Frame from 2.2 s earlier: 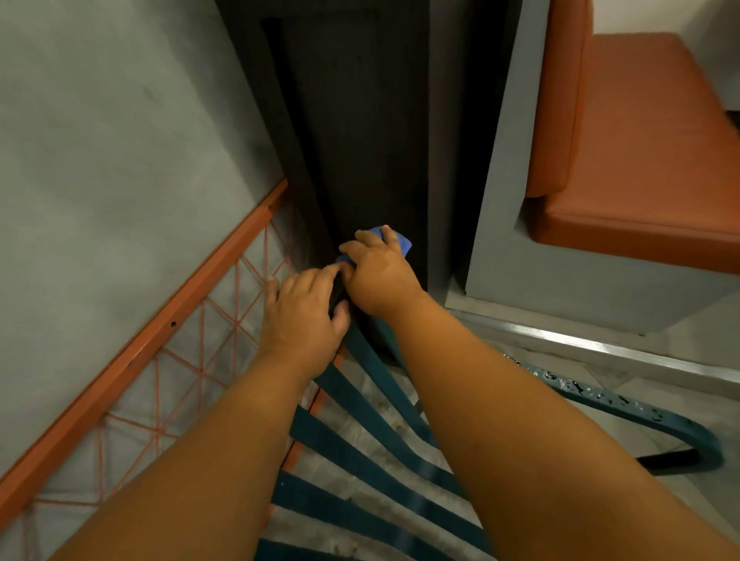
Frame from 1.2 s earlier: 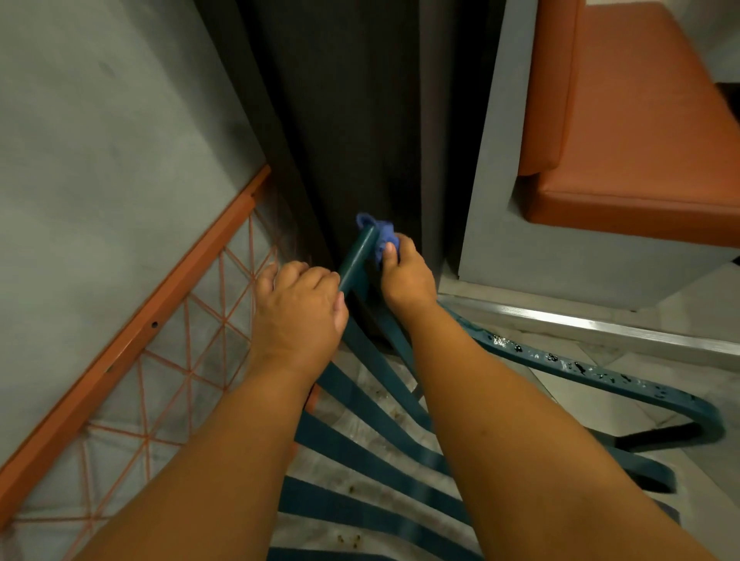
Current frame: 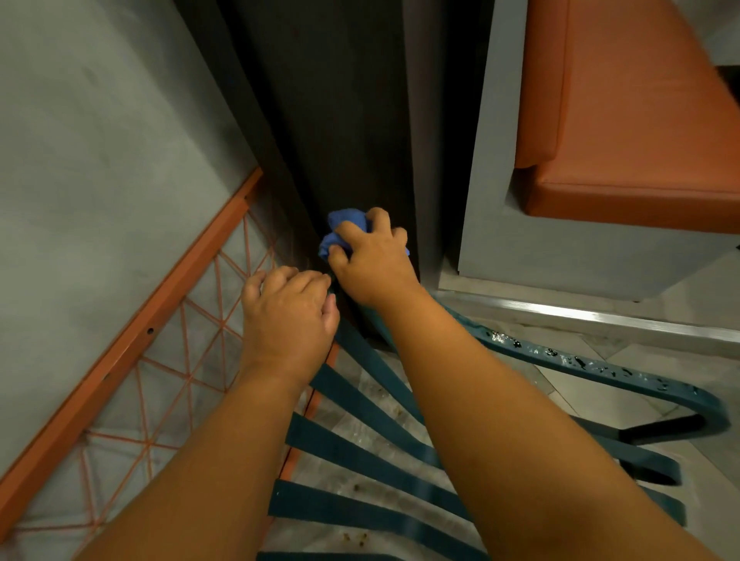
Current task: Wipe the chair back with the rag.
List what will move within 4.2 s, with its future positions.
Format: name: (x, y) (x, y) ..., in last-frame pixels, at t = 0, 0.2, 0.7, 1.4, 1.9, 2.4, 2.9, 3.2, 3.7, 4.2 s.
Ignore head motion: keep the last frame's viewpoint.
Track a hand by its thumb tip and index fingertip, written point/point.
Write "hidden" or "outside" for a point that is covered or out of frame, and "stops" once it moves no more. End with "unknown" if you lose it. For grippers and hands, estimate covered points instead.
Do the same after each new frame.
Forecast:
blue cloth rag: (348, 231) (337, 233) (353, 220) (388, 252) (406, 253) (421, 285) (436, 295) (460, 317) (486, 328) (450, 312)
left hand: (327, 295)/(322, 283) (328, 294)/(322, 282) (328, 294)/(322, 281) (329, 293)/(322, 282) (326, 294)/(319, 281) (324, 295)/(319, 280) (328, 294)/(319, 280) (329, 294)/(318, 280) (329, 292)/(319, 277) (374, 309)/(382, 257)
right hand: (335, 245)/(338, 230) (332, 228)/(335, 227) (364, 232)/(360, 216) (395, 268)/(393, 236) (408, 288)/(405, 243) (425, 326)/(415, 277) (438, 323)/(429, 278) (461, 345)/(453, 304) (486, 358)/(476, 314) (447, 327)/(440, 294)

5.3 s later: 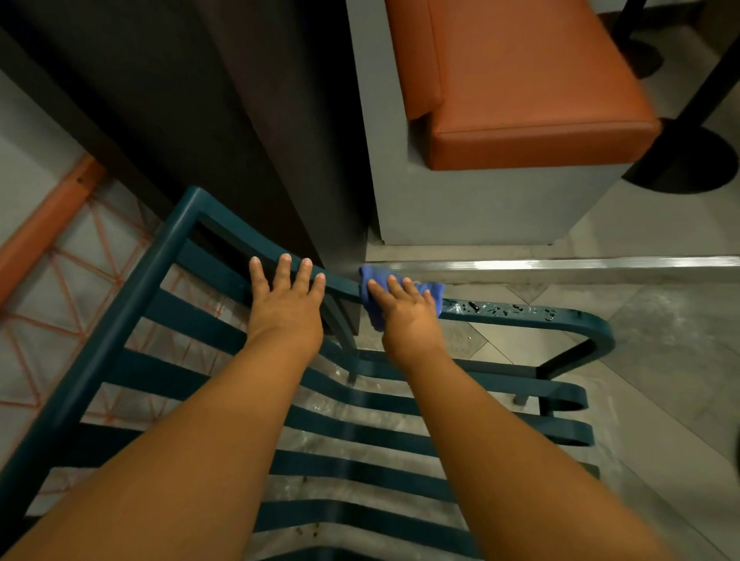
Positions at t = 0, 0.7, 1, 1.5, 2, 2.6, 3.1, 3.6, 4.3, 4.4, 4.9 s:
blue cloth rag: (391, 291) (377, 302) (401, 297) (463, 305) (476, 305) (442, 301) (520, 308) (557, 308) (588, 292) (570, 316) (592, 318)
left hand: (294, 316)/(323, 262) (278, 334)/(318, 266) (327, 333)/(354, 272) (364, 335)/(389, 282) (360, 339)/(390, 282) (363, 346)/(393, 283) (389, 343)/(411, 282) (441, 349)/(478, 292) (460, 349)/(480, 292) (478, 343)/(502, 286) (490, 348)/(522, 293)
right hand: (393, 325)/(374, 272) (385, 318)/(380, 275) (417, 325)/(387, 283) (458, 318)/(449, 300) (473, 329)/(460, 290) (442, 327)/(427, 275) (467, 309)/(468, 283) (567, 304)/(558, 295) (589, 308)/(603, 274) (545, 320)/(547, 287) (611, 308)/(591, 313)

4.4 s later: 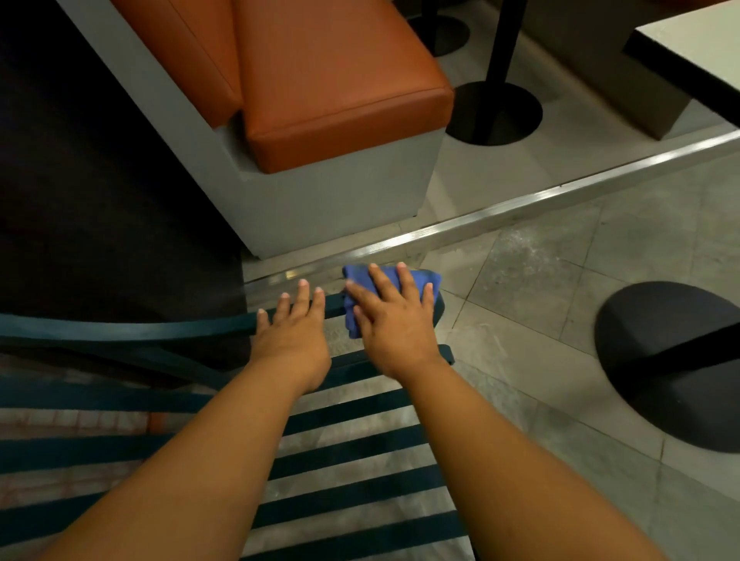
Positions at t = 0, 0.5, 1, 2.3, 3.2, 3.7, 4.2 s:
blue cloth rag: (382, 290) (411, 284) (405, 285) (396, 289) (126, 330) (168, 327) outside
left hand: (306, 346)/(316, 280) (322, 347)/(340, 281) (324, 341)/(341, 279) (240, 374)/(225, 308) (72, 425)/(47, 373) outside outside
right hand: (360, 303)/(355, 269) (422, 270)/(411, 279) (413, 280)/(400, 277) (408, 301)/(395, 271) (148, 358)/(100, 317) (170, 339)/(148, 316) outside

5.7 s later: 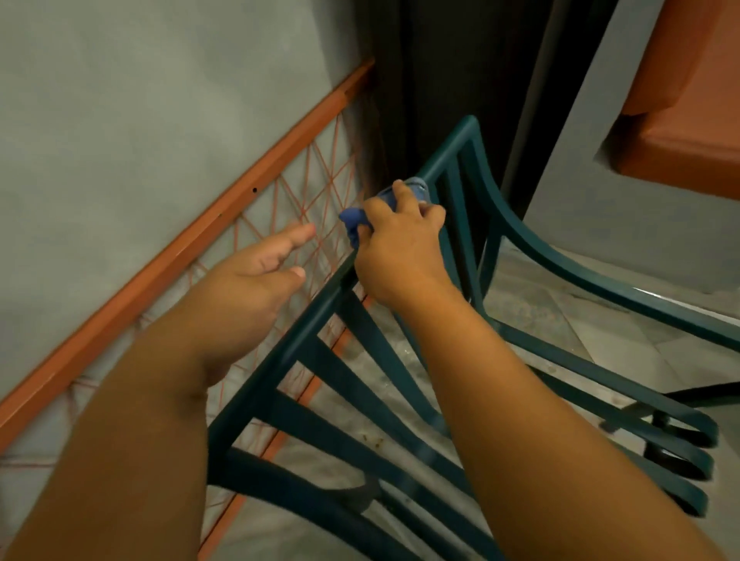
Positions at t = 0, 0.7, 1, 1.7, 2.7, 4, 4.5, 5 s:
blue cloth rag: (379, 209) (375, 320) (319, 280) (327, 498) outside outside outside outside
left hand: (300, 265)/(319, 216) (319, 324)/(340, 274) (266, 330)/(277, 283) (257, 417)/(252, 369) outside/(482, 505) outside outside outside
right hand: (367, 221)/(365, 206) (364, 362)/(377, 326) (300, 325)/(295, 284) (328, 552)/(313, 532) outside outside outside outside

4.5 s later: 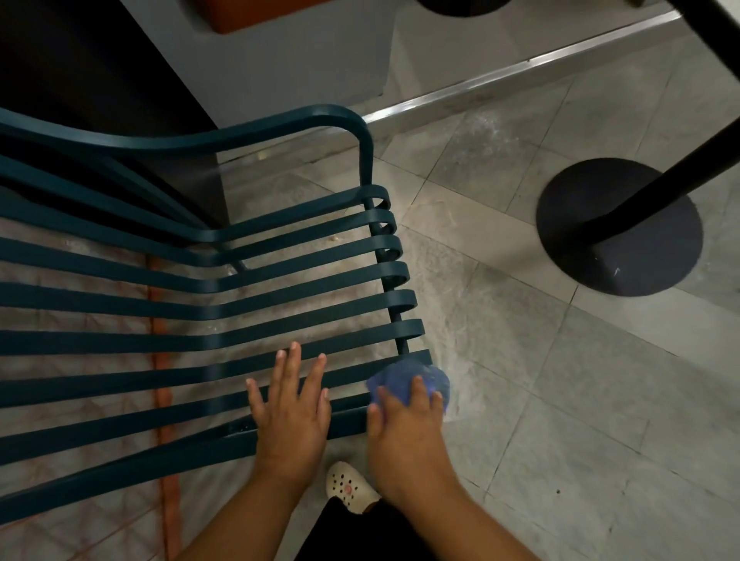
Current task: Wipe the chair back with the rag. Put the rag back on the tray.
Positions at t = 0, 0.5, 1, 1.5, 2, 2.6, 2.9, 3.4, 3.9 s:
blue cloth rag: (408, 383) (410, 388) (412, 393) (282, 414) (190, 537) hidden hidden hidden outside
left hand: (321, 390)/(320, 359) (322, 386)/(320, 360) (331, 352)/(333, 325) (155, 347)/(177, 318) unknown
right hand: (372, 406)/(377, 381) (411, 381)/(410, 385) (430, 314)/(388, 346) (327, 335)/(303, 305) unknown

